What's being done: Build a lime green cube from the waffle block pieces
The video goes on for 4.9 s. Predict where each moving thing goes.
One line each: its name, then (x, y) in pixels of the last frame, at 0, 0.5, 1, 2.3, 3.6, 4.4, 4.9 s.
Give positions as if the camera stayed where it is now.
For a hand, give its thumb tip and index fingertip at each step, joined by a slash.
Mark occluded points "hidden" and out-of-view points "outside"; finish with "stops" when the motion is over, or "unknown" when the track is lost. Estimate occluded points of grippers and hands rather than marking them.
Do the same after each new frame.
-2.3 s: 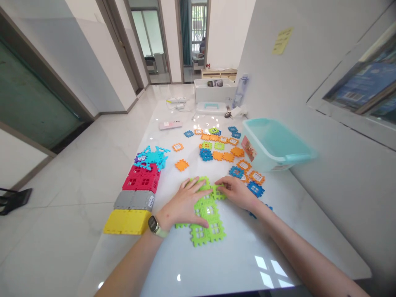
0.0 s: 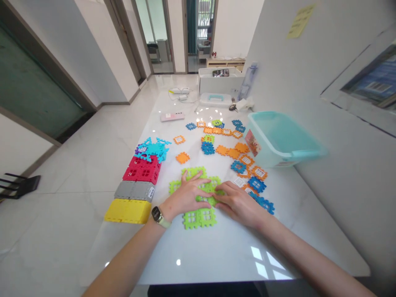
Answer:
lime green waffle block assembly: (198, 199) (198, 198) (201, 198) (213, 198) (206, 215) (201, 206) (203, 205)
left hand: (210, 209)/(214, 200) (193, 176)/(197, 167) (189, 173)/(185, 161) (212, 228)/(212, 216) (199, 271)/(203, 223) (200, 238)/(197, 209) (202, 239)/(196, 209)
right hand: (217, 205)/(211, 202) (216, 206)/(210, 179) (225, 201)/(218, 176) (224, 219)/(216, 216) (227, 245)/(222, 242) (220, 220)/(212, 218) (216, 227)/(211, 223)

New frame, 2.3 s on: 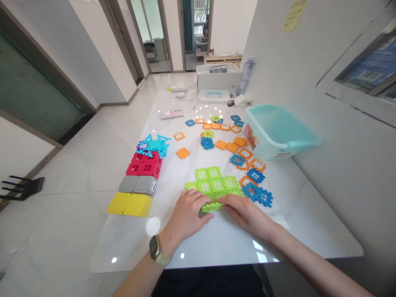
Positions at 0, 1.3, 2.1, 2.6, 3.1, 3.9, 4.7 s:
lime green waffle block assembly: (213, 189) (207, 205) (202, 197) (204, 196) (203, 197) (201, 204) (200, 204)
left hand: (214, 218)/(212, 206) (202, 256)/(204, 212) (202, 227)/(198, 199) (204, 227)/(197, 200) (200, 227)/(197, 201) (201, 250)/(191, 216) (196, 231)/(193, 207)
right hand: (224, 208)/(216, 206) (228, 232)/(223, 229) (220, 209)/(213, 207) (217, 215)/(212, 212) (214, 220)/(209, 209) (220, 223)/(218, 219) (216, 221)/(207, 208)

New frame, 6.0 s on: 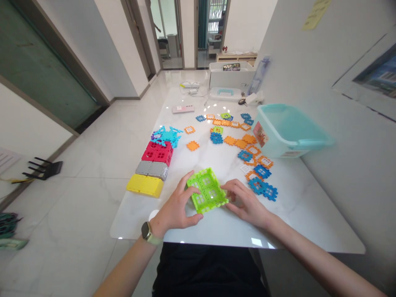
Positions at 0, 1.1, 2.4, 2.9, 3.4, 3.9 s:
lime green waffle block assembly: (207, 191) (209, 192) (228, 172) (222, 175) stops
left hand: (200, 215)/(201, 195) (204, 215)/(203, 184) (223, 202)/(215, 160) (224, 201)/(228, 166) (223, 192)/(221, 177) (223, 194)/(217, 181)
right hand: (227, 202)/(220, 191) (227, 217)/(217, 169) (219, 193)/(218, 162) (223, 198)/(214, 167) (223, 198)/(218, 162) (222, 197)/(215, 165)

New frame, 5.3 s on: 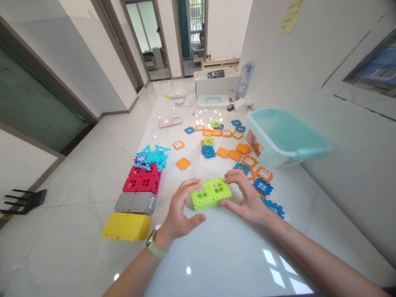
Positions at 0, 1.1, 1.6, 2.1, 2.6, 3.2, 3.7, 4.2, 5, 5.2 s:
lime green waffle block assembly: (211, 194) (207, 194) (211, 205) (210, 196) (209, 194) (208, 193) (207, 191) (207, 192) (217, 204) (217, 204)
lime green waffle tile: (216, 125) (216, 125) (216, 125) (216, 125) (216, 125) (216, 125) (213, 127) (210, 142) (224, 180) (220, 183)
lime green waffle tile: (209, 142) (209, 142) (209, 142) (209, 142) (209, 142) (209, 142) (209, 142) (206, 143) (216, 176) (208, 184)
left hand: (206, 213)/(203, 188) (197, 200)/(194, 179) (220, 237)/(210, 197) (212, 225)/(200, 186) (210, 215)/(200, 176) (208, 212)/(205, 188) (209, 213)/(204, 191) (208, 212)/(204, 192) (206, 190)/(203, 172) (214, 188)/(216, 169)
right hand: (221, 202)/(224, 183) (225, 202)/(219, 194) (217, 233)/(219, 177) (227, 221)/(222, 169) (223, 213)/(218, 172) (221, 138)/(214, 131) (214, 128)/(214, 128) (211, 147)/(209, 144) (221, 180)/(222, 178) (218, 183)/(227, 191)

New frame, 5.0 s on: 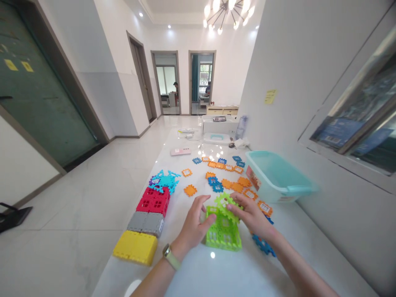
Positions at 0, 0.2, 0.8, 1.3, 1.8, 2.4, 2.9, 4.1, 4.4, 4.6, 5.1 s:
lime green waffle tile: (230, 207) (227, 209) (237, 203) (230, 221) (226, 220) (226, 220) (227, 221) (236, 216) (228, 211) stops
lime green waffle tile: (223, 202) (217, 209) (208, 208) (214, 208) (215, 214) (216, 215) (215, 216) (212, 227) (214, 228) stops
left hand: (215, 215)/(211, 198) (221, 213)/(223, 196) (205, 204)/(200, 204) (215, 210)/(210, 208) (213, 214)/(214, 205) (212, 209)/(215, 207) (213, 210)/(215, 210) (222, 253)/(223, 221) (227, 251)/(220, 218) (227, 250)/(221, 216) (227, 245)/(221, 214)
right hand: (228, 206)/(228, 206) (225, 209)/(233, 218) (238, 201)/(237, 200) (221, 223)/(214, 213) (222, 222)/(213, 212) (221, 224)/(213, 217) (220, 228)/(213, 218) (233, 221)/(230, 213) (234, 216)/(229, 214) (234, 217)/(231, 216) (226, 221)/(221, 205)

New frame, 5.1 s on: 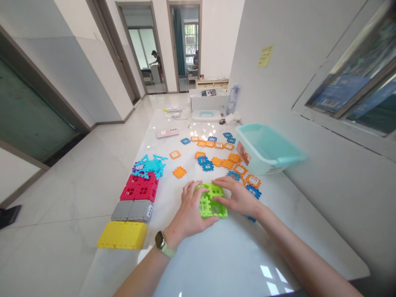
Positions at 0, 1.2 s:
left hand: (216, 220)/(209, 193) (211, 215)/(195, 176)
right hand: (215, 199)/(209, 183) (217, 186)/(211, 182)

